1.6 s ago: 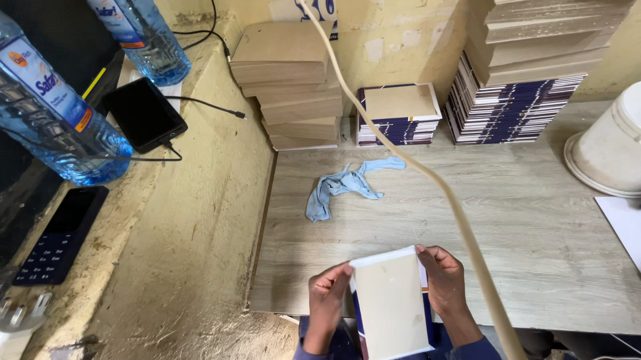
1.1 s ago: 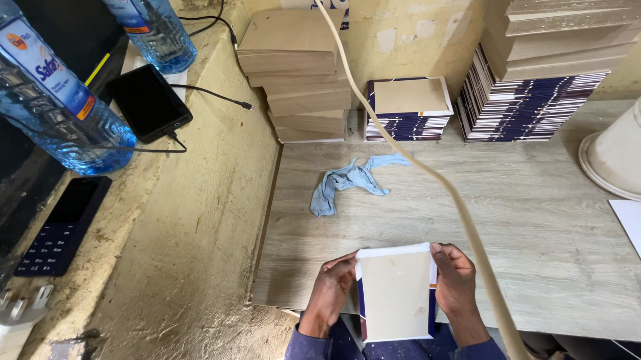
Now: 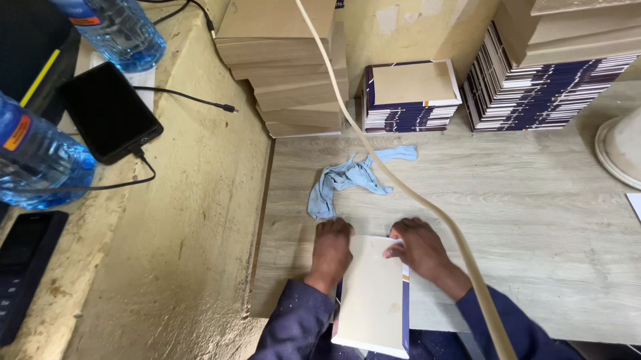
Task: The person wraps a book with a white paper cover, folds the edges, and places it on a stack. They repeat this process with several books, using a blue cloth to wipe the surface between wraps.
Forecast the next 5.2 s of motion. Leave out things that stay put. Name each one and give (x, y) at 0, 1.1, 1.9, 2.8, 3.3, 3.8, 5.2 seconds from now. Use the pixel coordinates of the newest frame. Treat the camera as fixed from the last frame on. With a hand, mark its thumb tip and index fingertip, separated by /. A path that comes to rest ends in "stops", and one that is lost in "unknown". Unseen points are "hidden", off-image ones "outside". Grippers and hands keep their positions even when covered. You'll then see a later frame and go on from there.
book cover board wrapped in navy and white paper: (374, 293) (376, 299) (391, 304) (404, 318) (391, 314) (407, 306) (373, 299)
light blue cloth: (349, 177) (355, 209) (341, 201) stops
left hand: (346, 247)/(351, 240) (365, 265)/(362, 250) unknown
right hand: (386, 256)/(393, 246) (383, 247)/(385, 255) (382, 285)/(397, 264) (422, 271)/(421, 265) (428, 276)/(421, 276) (445, 268)/(438, 268) (384, 271)/(391, 263)

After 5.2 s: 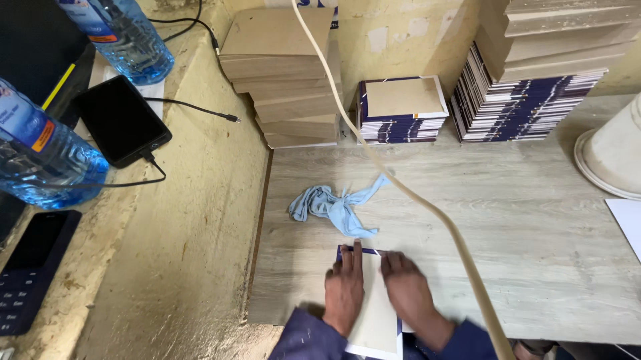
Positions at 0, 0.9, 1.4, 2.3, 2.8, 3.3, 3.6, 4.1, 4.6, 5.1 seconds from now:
book cover board wrapped in navy and white paper: (371, 302) (372, 305) (371, 306) (435, 173) (404, 99) stops
light blue cloth: (335, 207) (357, 225) (335, 214) (318, 201) (318, 201) (318, 201) (318, 201) (318, 201) (349, 222) (357, 195)
left hand: (355, 268)/(354, 246) (365, 276)/(362, 257) (367, 275)/(362, 265) (357, 288)/(357, 282) (356, 285)/(356, 281) (419, 195)/(408, 182) (384, 105)/(359, 114) (382, 189)/(362, 166) (359, 247)/(362, 248) (350, 212)/(328, 201)
right hand: (381, 275)/(388, 267) (395, 263)/(390, 270) (346, 249)/(341, 253) (458, 196)/(432, 181) (410, 133)/(386, 116) (399, 117)/(386, 111) (432, 81)/(436, 96) (439, 151)/(453, 138) (450, 308)/(427, 291) (376, 230)/(376, 231)

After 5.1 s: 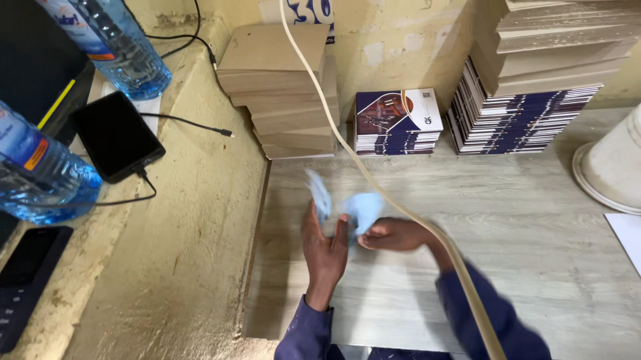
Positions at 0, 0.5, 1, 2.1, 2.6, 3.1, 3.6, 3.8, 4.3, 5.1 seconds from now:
light blue cloth: (351, 207) (312, 235) stops
book cover board wrapped in navy and white paper: hidden hidden hidden hidden hidden (549, 261) (549, 261) (549, 261) (547, 262) (431, 340)
left hand: (342, 224)/(321, 212) (354, 273)/(354, 262) (377, 289)/(378, 282) (398, 279)/(402, 278) (398, 269)/(402, 270) (389, 141)/(364, 130) (409, 144)/(386, 137) (513, 283)/(509, 285) (543, 323)/(542, 327) (350, 309)/(372, 293)
right hand: (369, 243)/(370, 243) (389, 143)/(387, 125) (397, 146)/(387, 128) (398, 144)/(376, 126) (387, 137)/(380, 123) (430, 96)/(438, 101) (450, 127)/(454, 128) (518, 201)/(492, 193) (635, 348)/(622, 343) (484, 330)/(491, 330)

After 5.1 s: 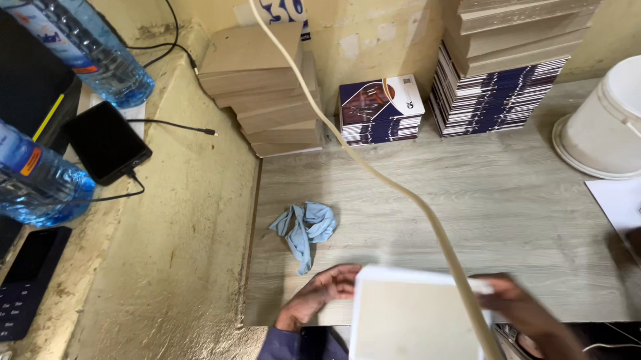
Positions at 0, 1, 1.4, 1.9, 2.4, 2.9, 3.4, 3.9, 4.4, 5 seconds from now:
light blue cloth: (303, 229) (303, 229) (303, 229) (303, 229) (355, 230) (360, 224) (363, 225) (318, 196) stops
book cover board wrapped in navy and white paper: (421, 318) (379, 279) (380, 279) (378, 282) (377, 282) (378, 281) (378, 284) (371, 278) (379, 307) (378, 297)
left hand: (340, 295)/(362, 279) (352, 280)/(351, 252) (364, 270)/(356, 255) (364, 270)/(361, 250) (362, 276)/(358, 251) (361, 274)/(359, 249) (364, 276)/(360, 256) (400, 323)/(391, 348) (364, 320)/(366, 312) (343, 295)/(343, 286)
right hand: (473, 305)/(480, 305) (360, 267)/(360, 258) (372, 270)/(373, 255) (377, 265)/(388, 267) (392, 243)/(394, 245) (387, 243)/(391, 245) (386, 244)/(391, 247) (337, 232)/(342, 200) (402, 268)/(389, 222) (397, 274)/(401, 274)

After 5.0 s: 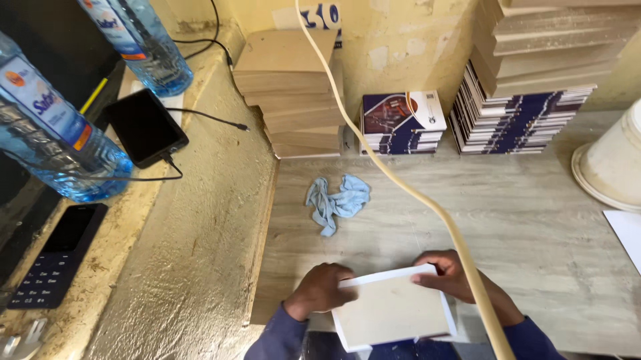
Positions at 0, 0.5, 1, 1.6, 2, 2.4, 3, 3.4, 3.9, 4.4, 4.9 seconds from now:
light blue cloth: (335, 201) (335, 201) (335, 201) (335, 201) (335, 201) (335, 201) (345, 208) (385, 229) (333, 231) (325, 192) (325, 192)
book cover board wrapped in navy and white paper: (393, 307) (388, 280) (389, 282) (386, 282) (388, 284) (384, 284) (389, 285) (387, 284) (386, 286) (392, 329) (397, 322)
left hand: (357, 302)/(356, 292) (343, 256)/(344, 253) (344, 257)/(345, 254) (370, 275)/(367, 254) (372, 279)/(368, 255) (367, 280)/(371, 252) (370, 282)/(376, 253) (370, 284)/(374, 259) (375, 280)/(376, 272) outside/(398, 349) (357, 295)/(364, 286)
right hand: (414, 285)/(417, 286) (408, 256)/(415, 255) (403, 266)/(416, 254) (375, 285)/(370, 266) (376, 282)/(384, 262) (385, 288)/(405, 257) (360, 238)/(358, 240) (405, 266)/(399, 271) (351, 254)/(350, 258) (394, 290)/(408, 295) (417, 277)/(413, 267)

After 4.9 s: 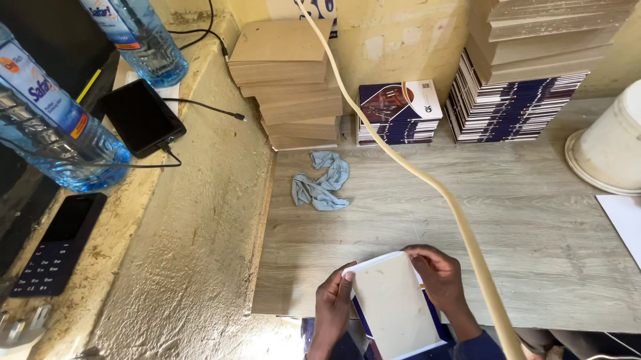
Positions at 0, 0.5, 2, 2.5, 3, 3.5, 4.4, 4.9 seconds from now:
light blue cloth: (322, 182) (322, 182) (322, 182) (322, 182) (322, 182) (324, 181) (331, 212) (310, 175)
book cover board wrapped in navy and white paper: (395, 307) (399, 306) (401, 295) (380, 289) (382, 287) (374, 287) (374, 293) (378, 300)
left hand: (355, 281)/(362, 273) (357, 279)/(360, 274) (364, 268)/(372, 261) (345, 253)/(356, 249) (351, 254)/(354, 241) (368, 263)/(363, 244) (372, 273)/(371, 267) unknown
right hand: (414, 262)/(410, 253) (414, 263)/(413, 258) (439, 260)/(442, 268) (407, 248)/(403, 255) (380, 260)/(388, 256) (332, 220)/(323, 216) (354, 240)/(352, 247) (367, 285)/(378, 261)

